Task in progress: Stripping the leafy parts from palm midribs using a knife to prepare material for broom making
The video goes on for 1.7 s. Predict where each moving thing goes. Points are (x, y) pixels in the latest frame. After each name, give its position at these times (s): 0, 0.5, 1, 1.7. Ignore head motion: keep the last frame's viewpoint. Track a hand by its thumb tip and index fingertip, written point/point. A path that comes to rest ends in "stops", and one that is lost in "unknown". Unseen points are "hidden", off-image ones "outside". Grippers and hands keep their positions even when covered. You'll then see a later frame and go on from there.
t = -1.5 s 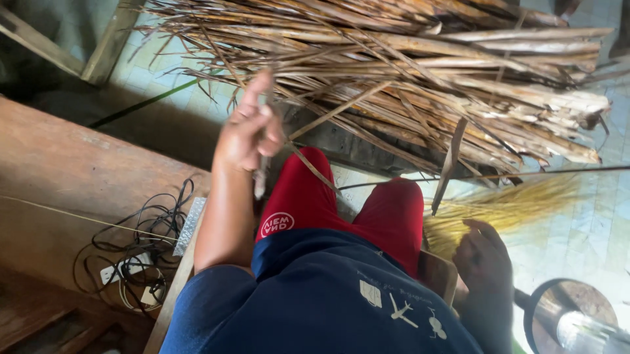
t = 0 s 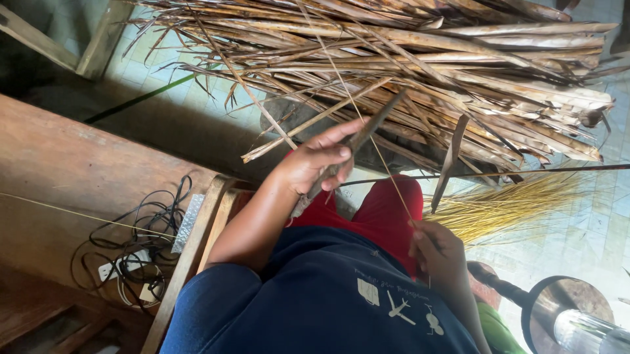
long knife: (351, 149) (315, 114) (272, 100) (390, 193)
thin palm midrib: (374, 143) (365, 146) (371, 138) (383, 124)
left hand: (346, 154)/(363, 119) (312, 125)/(321, 84) (274, 95)/(261, 47) (383, 198)/(405, 172)
right hand: (420, 234)/(411, 223) (439, 260)/(432, 256) (441, 249)/(436, 241) (405, 192)/(398, 194)

